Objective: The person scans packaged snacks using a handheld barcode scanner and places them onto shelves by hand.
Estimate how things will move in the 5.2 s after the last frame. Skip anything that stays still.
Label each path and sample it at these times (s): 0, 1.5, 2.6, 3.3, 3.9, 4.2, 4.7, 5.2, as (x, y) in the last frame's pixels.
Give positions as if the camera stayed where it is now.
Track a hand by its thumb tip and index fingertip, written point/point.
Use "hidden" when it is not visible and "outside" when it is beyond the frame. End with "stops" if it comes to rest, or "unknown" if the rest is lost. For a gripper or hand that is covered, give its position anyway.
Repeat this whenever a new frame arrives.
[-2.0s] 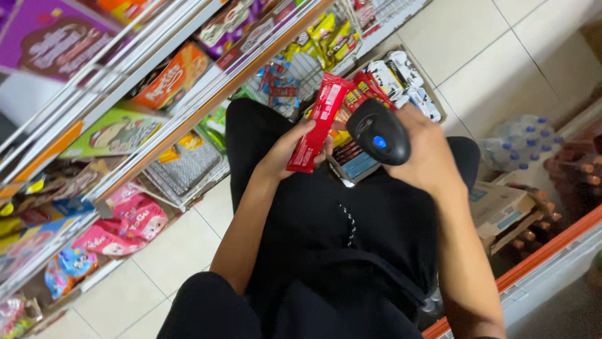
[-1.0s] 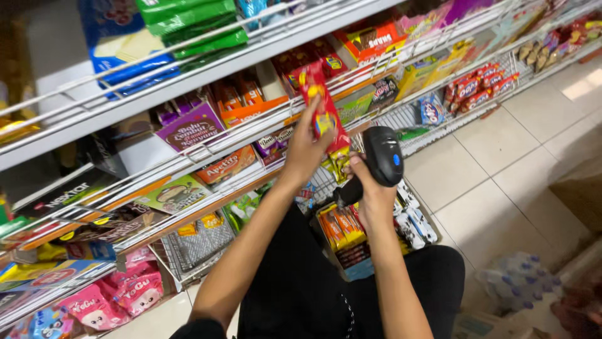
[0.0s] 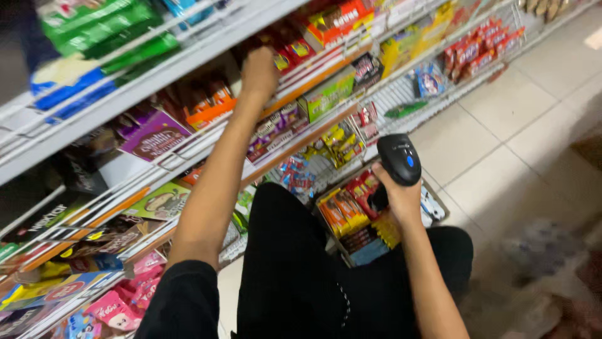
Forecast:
black handheld barcode scanner: (399, 159) (405, 209) (373, 203) (364, 210) (367, 130) (343, 84) (353, 108) (357, 132)
red Ritz cracker pack: hidden (362, 194) (333, 198) (345, 172) (314, 116) (299, 83) (280, 66) (274, 65)
left hand: (272, 69)/(272, 59) (373, 198)/(372, 196) (329, 187)/(342, 190) (338, 187)/(340, 176) (305, 107)/(301, 95) (314, 113)/(274, 71) (310, 98)/(314, 82) (306, 87)/(289, 75)
right hand: (376, 166)/(382, 159) (403, 221)/(408, 210) (366, 220)/(372, 203) (345, 226)/(354, 212) (338, 143)/(350, 129) (319, 88)/(326, 86) (333, 112)/(335, 109) (338, 141)/(341, 135)

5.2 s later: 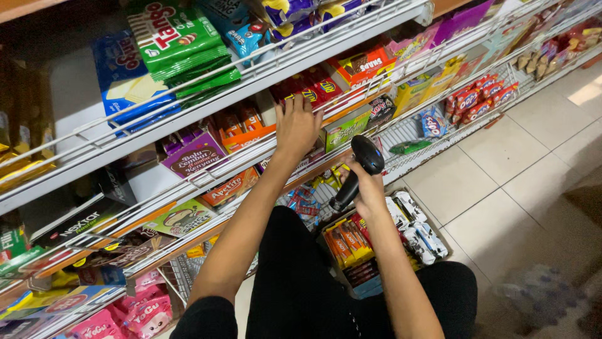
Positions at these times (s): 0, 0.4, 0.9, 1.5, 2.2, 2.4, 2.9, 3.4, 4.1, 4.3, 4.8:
black handheld barcode scanner: (367, 155) (399, 213) (427, 221) (413, 229) (417, 211) (399, 227) (382, 232) (376, 218) (385, 154) (391, 157) (413, 176)
red Ritz cracker pack: hidden hidden (363, 218) (361, 215) (385, 210) (372, 207) (360, 202) (338, 180) (332, 86) (333, 83) hidden
left hand: (322, 112)/(308, 100) (355, 213)/(356, 208) (363, 233)/(366, 222) (369, 237)/(372, 221) (385, 232)/(382, 207) (365, 227)/(362, 200) (348, 222)/(348, 195) (346, 191)/(350, 183) (342, 92)/(330, 74) (338, 84)/(327, 77) (354, 130)/(351, 110)
right hand: (348, 163)/(351, 158) (389, 229)/(391, 225) (420, 231)/(427, 221) (411, 244)/(416, 230) (408, 222)/(407, 218) (398, 239)/(405, 224) (389, 254)/(381, 231) (354, 223)/(361, 210) (359, 158)/(367, 153) (366, 161)/(370, 158) (395, 186)/(398, 180)

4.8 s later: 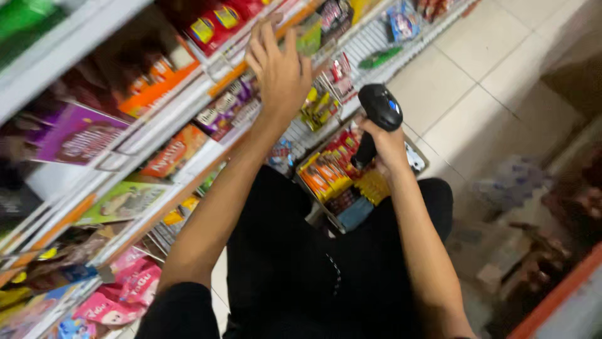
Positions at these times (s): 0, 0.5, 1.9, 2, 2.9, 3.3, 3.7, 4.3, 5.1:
black handheld barcode scanner: (380, 106) (401, 139) (392, 141) (392, 140) (344, 195) (354, 174) (336, 128) (318, 99) (385, 130)
red Ritz cracker pack: hidden (337, 158) (341, 155) (343, 153) (318, 141) (296, 144) (271, 94) (249, 1) hidden
left hand: (302, 58)/(293, 31) (338, 177)/(339, 174) (345, 160)/(339, 155) (345, 158)/(338, 151) (313, 157)/(309, 141) (301, 148)/(309, 127) (290, 107)/(288, 81) (244, 15)/outside (318, 121)/(323, 109)
right hand: (360, 122)/(363, 114) (393, 154)/(397, 149) (387, 155)/(392, 146) (387, 153)/(393, 143) (364, 214)/(355, 187) (333, 185)/(334, 177) (310, 141)/(315, 131) (292, 113)/(298, 104) (372, 145)/(373, 143)

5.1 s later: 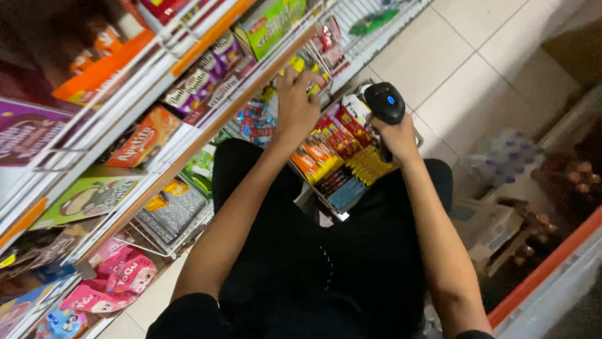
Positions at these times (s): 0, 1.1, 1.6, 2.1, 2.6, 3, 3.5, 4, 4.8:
black handheld barcode scanner: (385, 103) (392, 126) (392, 124) (364, 144) (344, 179) (358, 146) (349, 107) (353, 100) (348, 112)
red Ritz cracker pack: hidden (345, 128) (345, 137) (325, 129) (299, 138) (333, 159) (297, 118) outside outside
left hand: (313, 95)/(318, 81) (358, 140)/(357, 127) (347, 140)/(343, 136) (320, 142)/(322, 124) (300, 152)/(300, 128) (298, 161)/(301, 143) (293, 139)/(267, 115) (263, 21)/outside outside
right hand: (371, 120)/(372, 117) (386, 141)/(393, 126) (387, 137)/(394, 126) (378, 158)/(372, 140) (371, 188)/(351, 163) (351, 154)/(343, 156) (317, 139)/(326, 117) (322, 116)/(328, 108) (327, 128)/(325, 118)

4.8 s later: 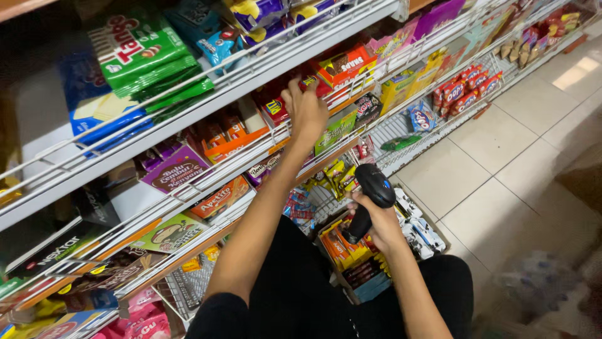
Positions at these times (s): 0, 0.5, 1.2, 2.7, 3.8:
black handheld barcode scanner: (374, 186) (402, 217) (403, 216) (365, 230) (357, 215)
red Ritz cracker pack: hidden (369, 229) (356, 212) (327, 222) (322, 198)
left hand: (320, 103)/(318, 87) (360, 224)/(359, 219) (361, 229)/(366, 217) (324, 212)/(343, 204) (323, 193)/(321, 183)
right hand: (357, 195)/(356, 188) (395, 229)/(395, 225) (402, 230)/(407, 218) (378, 246)/(370, 227) (338, 232)/(345, 216)

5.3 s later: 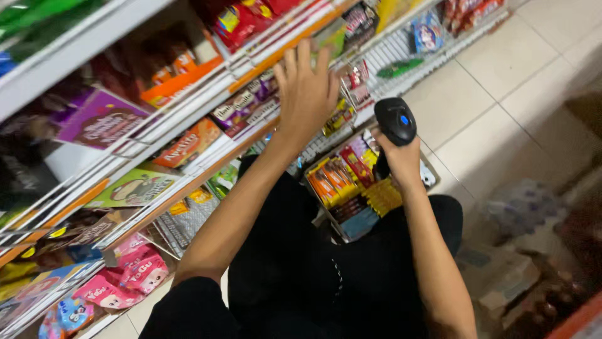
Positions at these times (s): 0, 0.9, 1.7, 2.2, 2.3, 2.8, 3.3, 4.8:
black handheld barcode scanner: (395, 121) (396, 156) (395, 161) (392, 157) (392, 155) (364, 184) (392, 178) (353, 132)
red Ritz cracker pack: (357, 166) (357, 166) (345, 164) (359, 165) (360, 165) (348, 153) (348, 158) (273, 121)
orange Lovy snack bar: hidden (332, 166) (347, 163) (359, 157) (359, 157) hidden hidden hidden
left hand: (331, 79)/(326, 53) (357, 179)/(359, 163) (353, 181)/(349, 179) (345, 178)/(347, 176) (339, 176)/(345, 170) (333, 172)/(336, 159) (331, 180)/(335, 167) (306, 129)/(294, 107)
right hand: (375, 134)/(379, 127) (394, 171)/(401, 157) (389, 175)/(397, 162) (389, 172)/(396, 162) (389, 170)/(397, 161) (365, 198)/(367, 179) (373, 186)/(374, 178) (321, 145)/(334, 133)

